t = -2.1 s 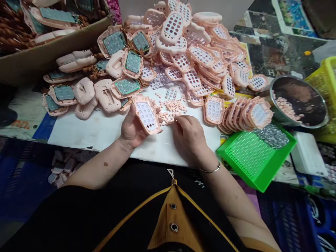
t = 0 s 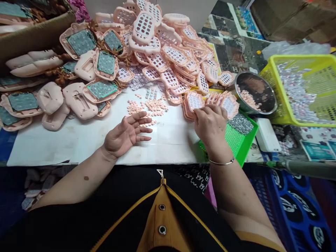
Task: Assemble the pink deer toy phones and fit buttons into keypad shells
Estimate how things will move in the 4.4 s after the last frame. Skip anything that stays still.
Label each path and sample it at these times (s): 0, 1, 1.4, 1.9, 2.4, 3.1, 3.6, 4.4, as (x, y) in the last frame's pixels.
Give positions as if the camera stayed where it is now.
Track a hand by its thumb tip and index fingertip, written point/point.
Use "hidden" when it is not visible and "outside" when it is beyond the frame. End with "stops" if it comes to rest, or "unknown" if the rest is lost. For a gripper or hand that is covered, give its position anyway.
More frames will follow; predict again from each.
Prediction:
pink phone shell with keypad holes: (170, 78) (166, 78) (153, 122) (125, 118) (127, 117) (129, 116) (135, 122) (139, 126)
lavender keypad button sheet: (151, 93) (151, 93) (151, 93) (151, 93) (149, 93) (149, 107) (149, 123) (139, 121)
left hand: (126, 117)/(146, 115) (127, 123)/(143, 115) (156, 146)/(147, 115) (125, 118)/(138, 113) (126, 119)/(137, 110) (130, 116)/(136, 112) (132, 123)/(142, 119) (139, 134)/(145, 124)
right hand: (195, 114)/(189, 116) (184, 68)/(182, 83) (162, 110)/(168, 119) (155, 94)/(154, 96) (153, 94)/(151, 87) (154, 93)/(148, 88) (156, 123)/(151, 113) (144, 136)/(134, 130)

